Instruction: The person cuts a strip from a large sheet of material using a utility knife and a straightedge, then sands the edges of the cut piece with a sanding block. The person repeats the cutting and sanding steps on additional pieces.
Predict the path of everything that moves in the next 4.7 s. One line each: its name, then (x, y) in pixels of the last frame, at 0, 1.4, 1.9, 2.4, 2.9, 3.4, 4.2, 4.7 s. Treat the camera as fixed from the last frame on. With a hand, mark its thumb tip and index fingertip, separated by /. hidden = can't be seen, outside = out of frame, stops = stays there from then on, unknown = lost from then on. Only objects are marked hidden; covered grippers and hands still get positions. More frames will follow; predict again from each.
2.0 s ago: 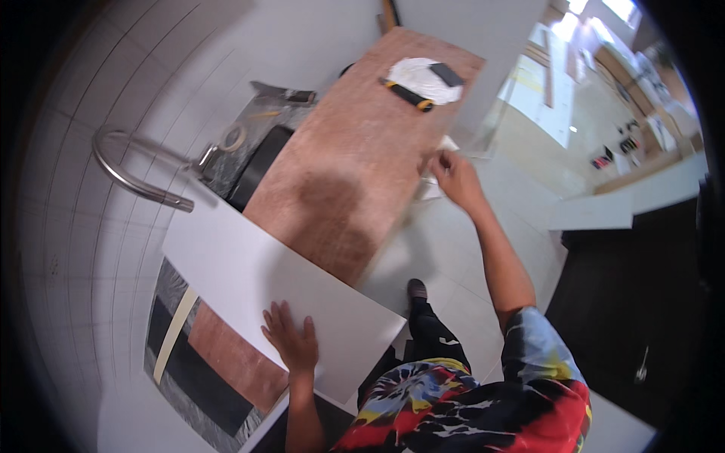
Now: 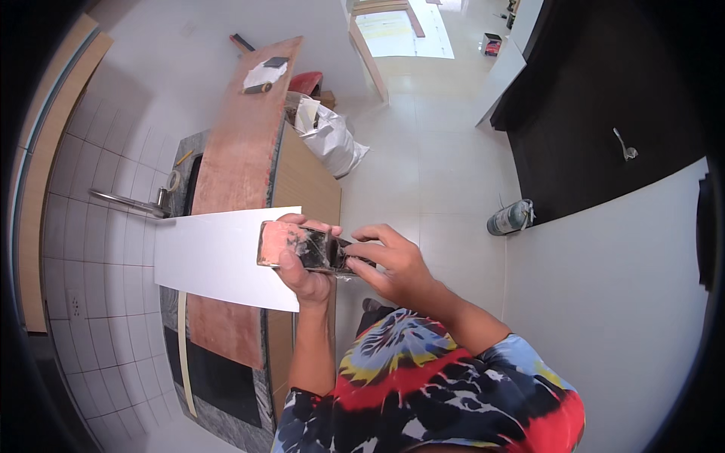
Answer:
white laminated panel: (221, 256) (221, 256) (221, 256) (221, 256) (241, 249) (243, 251) (243, 247) (241, 244)
metal hand plane: (315, 249) (374, 224) (409, 253) (350, 262) (325, 192) (316, 239) (319, 185) (306, 285)
left hand: (280, 253)/(297, 217) (361, 208)/(359, 213) (310, 278)/(286, 254) (293, 270)/(285, 259) (274, 244)/(247, 229) (272, 241)/(247, 225) stops
right hand: (357, 266)/(357, 252) (379, 266)/(378, 219) (398, 254)/(402, 247) (348, 253)/(353, 250) (315, 185)/(328, 190) (308, 238)/(327, 234) (307, 186)/(323, 186) (303, 287)/(316, 271)

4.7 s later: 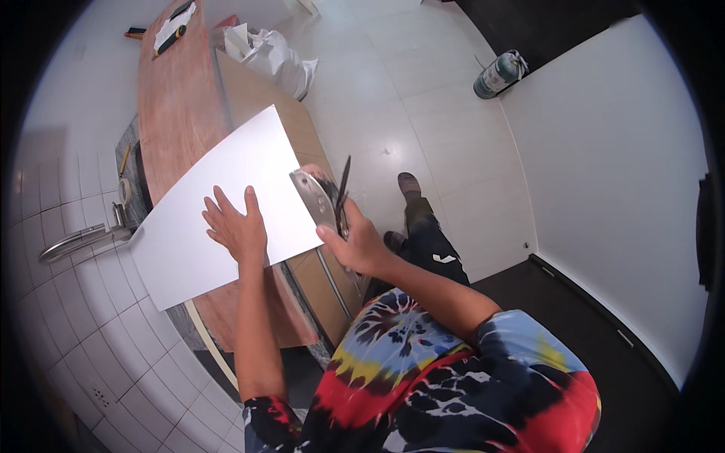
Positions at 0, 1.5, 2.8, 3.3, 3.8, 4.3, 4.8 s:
metal hand plane: (325, 210) (308, 178) (276, 99) (324, 224) (293, 127) (276, 94) (346, 252)
right hand: (321, 219)/(328, 191) (304, 196)/(316, 162) (266, 119)/(284, 99) (318, 243)/(329, 198) (281, 148)/(296, 122) (265, 117)/(282, 94) (351, 270)/(355, 235)

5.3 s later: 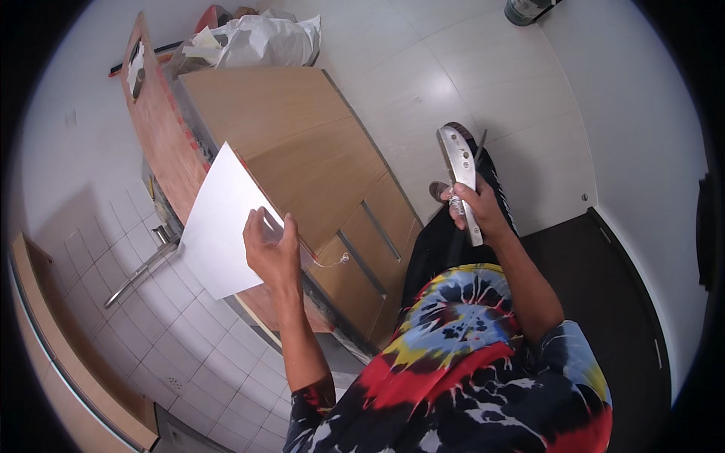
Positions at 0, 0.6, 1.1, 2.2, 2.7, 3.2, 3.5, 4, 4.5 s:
metal hand plane: (463, 179) (449, 181) (409, 228) (261, 104) (324, 219) (257, 122) (326, 231) (247, 114) (317, 235)
left hand: (287, 215)/(260, 211) (214, 186)/(223, 188) (316, 262)/(312, 251) (243, 202)/(219, 213) unknown
right hand: (456, 185)/(451, 179) (456, 176)/(434, 179) (423, 230)/(376, 230) (235, 128)/(263, 106) (314, 249)/(323, 217) (238, 146)/(258, 116) (319, 257)/(325, 218) (227, 136)/(246, 106) (315, 264)/(319, 225)

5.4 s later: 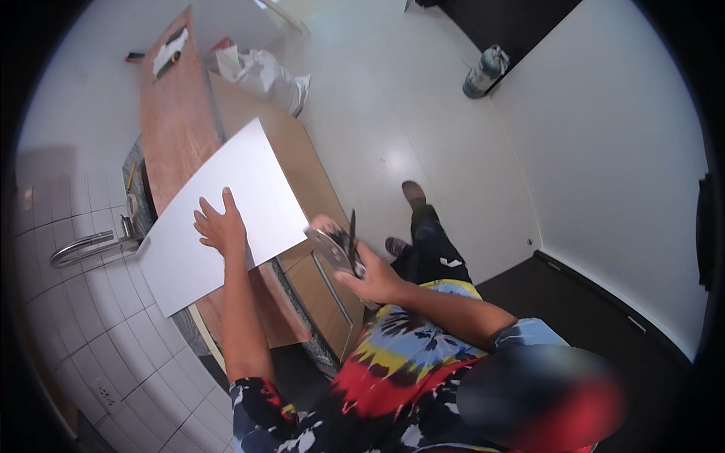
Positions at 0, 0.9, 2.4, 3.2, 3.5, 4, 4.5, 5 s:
white laminated panel: (221, 221) (203, 221) (203, 221) (205, 221) (212, 226) (218, 220) (224, 221) (225, 216)
metal hand plane: (340, 251) (387, 100) (158, 109) stops
dark sanding pad: (174, 36) (174, 36) (174, 36) (271, 58) (258, 114) (301, 235) (312, 237) (308, 224)
left hand: (228, 191)/(202, 198) (287, 146)/(274, 137) (358, 255)/(331, 266) (250, 193)/(222, 199) (241, 197)/(212, 204) (234, 195)/(205, 205) (230, 189)/(201, 200) (229, 187)/(201, 197)
right hand: (339, 267)/(344, 235) (383, 116)/(390, 105) (163, 69)/(162, 59) (255, 52)/(260, 56) (247, 125)/(269, 106) (298, 255)/(309, 210) (293, 240)/(306, 205) (300, 234)/(314, 202)

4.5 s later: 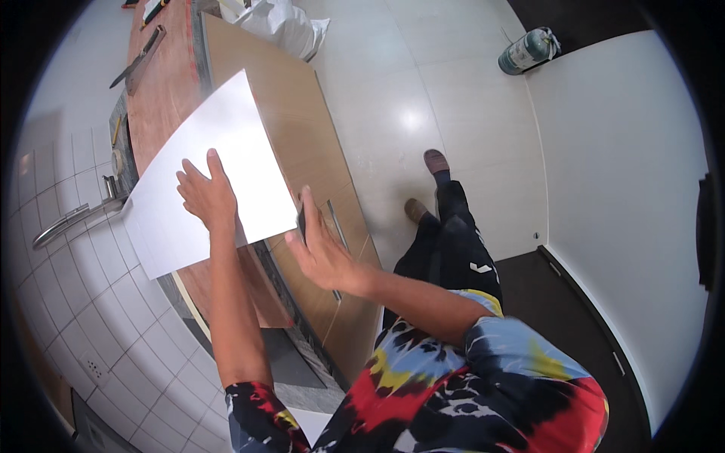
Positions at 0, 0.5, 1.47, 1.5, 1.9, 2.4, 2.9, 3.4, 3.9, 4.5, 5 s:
white laminated panel: (207, 187) (208, 181) (204, 197) (205, 196) (202, 188) (205, 193) (194, 201) stops
dark sanding pad: (302, 221) (299, 207) (245, 153) (257, 170) (248, 151) (262, 160) (341, 286) (476, 84) outside (158, 11) (158, 11)
left hand: (213, 152)/(183, 162) (212, 150)/(183, 159) (204, 173)/(180, 175) (204, 171)/(180, 174) (206, 169)/(182, 170) (217, 170)/(187, 173) (219, 166)/(198, 167) (353, 218)/(342, 220) (344, 228)/(360, 228) (324, 170)/(329, 156) (345, 70)/(342, 91)
right hand: (281, 222)/(301, 178) (288, 218)/(310, 175) (228, 111)/(254, 69) (232, 122)/(259, 78) (236, 144)/(260, 97) (244, 155)/(271, 106) (336, 288)/(328, 249) (461, 99)/(463, 84) (282, 7)/outside (155, 41)/(151, 41) (157, 51)/(156, 51)

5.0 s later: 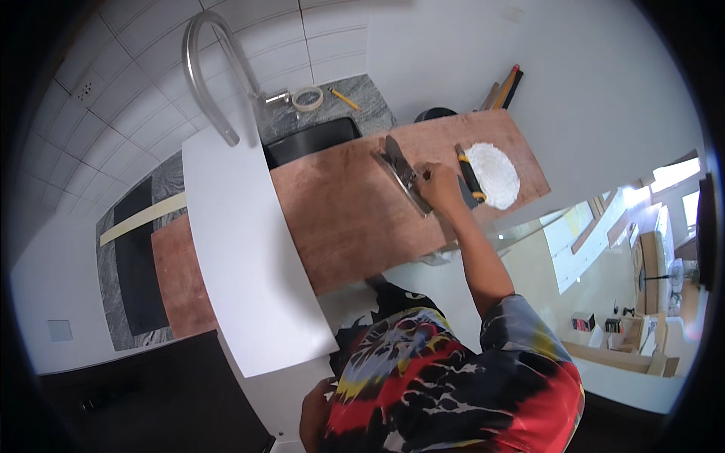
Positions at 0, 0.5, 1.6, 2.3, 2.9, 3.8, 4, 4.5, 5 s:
white laminated panel: (244, 249) (244, 249) (244, 249) (244, 249) (244, 249) (244, 244) (241, 249) (233, 298) (190, 234)
metal hand plane: (404, 179) (406, 186) (508, 322) (461, 302) (382, 92) (369, 90) (369, 90) (369, 90) hidden
left hand: (340, 389)/(332, 376) (398, 217)/(387, 203) (505, 338)/(496, 306) (459, 304)/(439, 271) (290, 381)/(284, 385) (274, 371)/(270, 377) (272, 374)/(263, 381) (217, 429)/(231, 421) (188, 424)/(194, 402)
right hand: (417, 182)/(419, 173) (410, 208)/(417, 186) (462, 323)/(472, 297) (422, 329)/(433, 282) (380, 109)/(396, 100) (261, 146)/(267, 148) (256, 153)/(256, 154) (283, 253)/(279, 242) (286, 303)/(270, 238)

